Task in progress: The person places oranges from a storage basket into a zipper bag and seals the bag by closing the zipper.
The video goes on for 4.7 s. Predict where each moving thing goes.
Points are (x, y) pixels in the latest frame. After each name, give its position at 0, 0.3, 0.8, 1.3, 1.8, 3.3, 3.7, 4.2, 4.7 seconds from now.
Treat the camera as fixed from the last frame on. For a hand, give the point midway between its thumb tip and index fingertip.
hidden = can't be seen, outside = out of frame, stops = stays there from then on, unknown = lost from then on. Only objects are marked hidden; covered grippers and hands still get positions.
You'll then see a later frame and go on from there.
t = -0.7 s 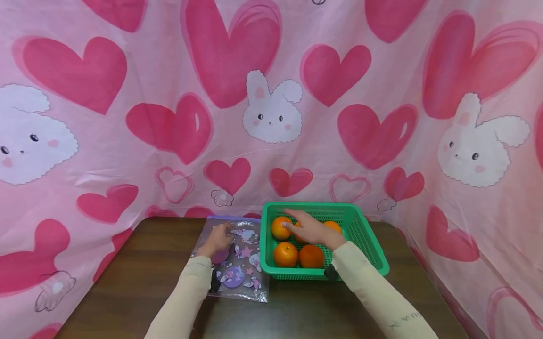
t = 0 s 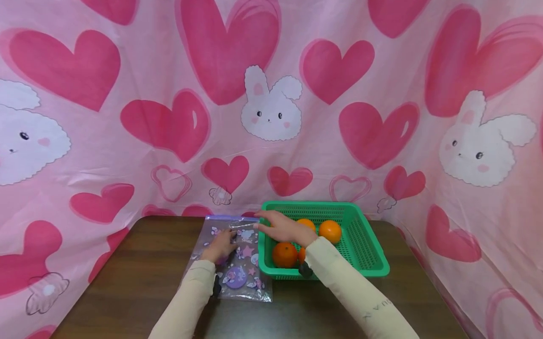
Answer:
clear purple patterned zipper bag: (234, 257) (234, 261) (214, 273) (198, 273) (199, 272) (220, 255) (224, 249) (223, 241) (228, 240)
left hand: (236, 241) (231, 247) (212, 251) (201, 249) (201, 249) (234, 220) (235, 222) (231, 218) (219, 213)
right hand: (253, 223) (248, 227) (242, 228) (241, 230) (237, 234) (239, 224) (242, 227) (247, 225) (257, 230)

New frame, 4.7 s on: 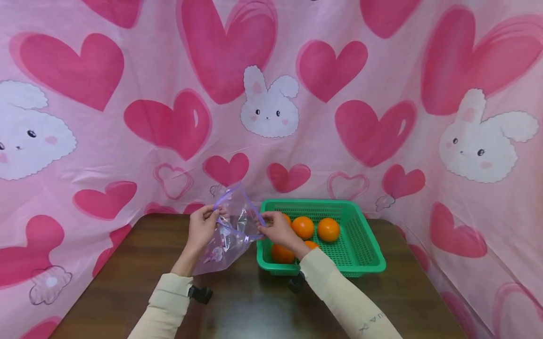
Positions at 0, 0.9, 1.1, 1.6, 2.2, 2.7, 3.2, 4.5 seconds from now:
clear purple patterned zipper bag: (226, 235) (223, 244) (224, 244) (228, 244) stops
left hand: (218, 210) (219, 214) (225, 216) (230, 219) (234, 218) stops
right hand: (255, 226) (266, 228) (263, 229) (268, 230) (275, 235) (278, 247) stops

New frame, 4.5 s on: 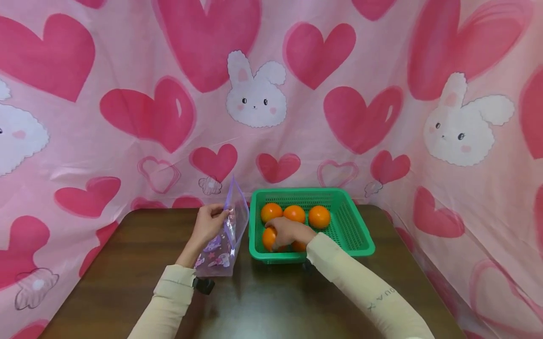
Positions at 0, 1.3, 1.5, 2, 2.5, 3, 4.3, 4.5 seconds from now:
orange: (274, 238) (268, 214) (266, 209) (257, 202) (253, 204) (253, 206) (249, 209) (248, 210)
left hand: (228, 211) (230, 213) (230, 213) (233, 213) (234, 209) (234, 205) (228, 197) (229, 195)
right hand: (267, 241) (262, 215) (260, 208) (251, 201) (248, 202) (248, 205) (246, 209) (245, 210)

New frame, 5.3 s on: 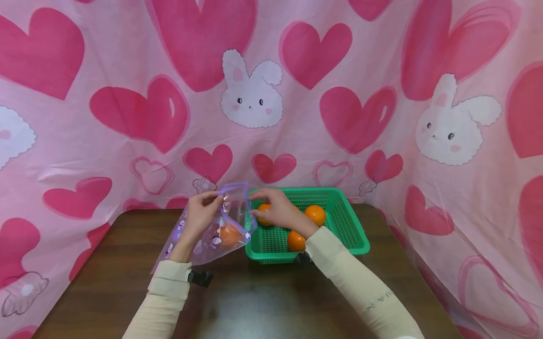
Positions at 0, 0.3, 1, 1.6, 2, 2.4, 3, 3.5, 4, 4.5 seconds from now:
orange: (229, 234) (197, 250) stops
orange: (298, 241) (298, 241) (298, 241) (301, 240) (303, 241) (303, 242) (303, 241) (301, 239) (299, 234) (294, 230)
right hand: (249, 208) (266, 218) (287, 239) (294, 240) (297, 243) (297, 244) (296, 244) (292, 240) (291, 235) (287, 230)

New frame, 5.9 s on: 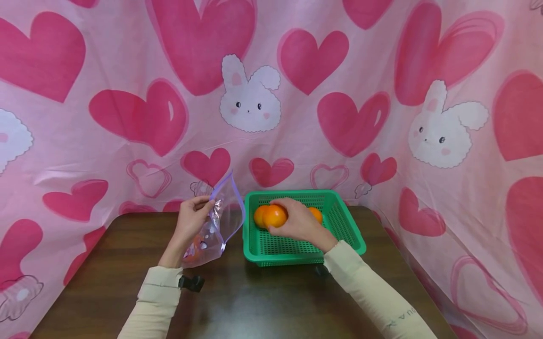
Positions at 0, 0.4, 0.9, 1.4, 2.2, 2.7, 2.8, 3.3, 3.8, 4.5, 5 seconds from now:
clear purple patterned zipper bag: (212, 226) (213, 227) (214, 229) (215, 231) (214, 231) (216, 230) (216, 230) (217, 229) (221, 227) stops
orange: (275, 218) (272, 214) (261, 211) (249, 214) (238, 218) (240, 218) (239, 218) (231, 226) (219, 243) stops
left hand: (212, 201) (212, 201) (213, 204) (216, 206) (218, 201) (223, 200) stops
right hand: (269, 218) (264, 214) (256, 210) (245, 213) (232, 219) (233, 219) (232, 220) (234, 217) (251, 213) (292, 214) (303, 214)

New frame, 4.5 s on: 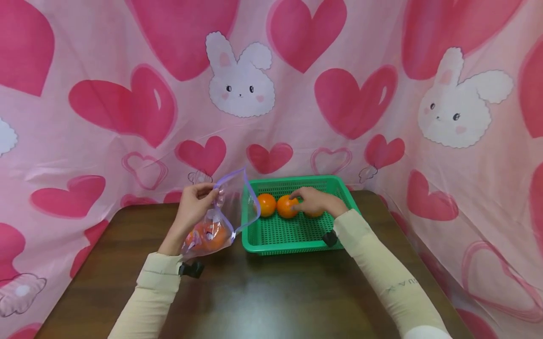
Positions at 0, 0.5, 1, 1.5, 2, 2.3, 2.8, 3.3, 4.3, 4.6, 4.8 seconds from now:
orange: (314, 208) (315, 205) (318, 207) (325, 212) (324, 212) (321, 210) (315, 206) (306, 205) (282, 197) (278, 197) (275, 198)
right hand: (290, 205) (303, 203) (312, 207) (318, 215) (316, 215) (313, 211) (307, 207) (297, 205) (277, 201) (272, 202) (269, 202)

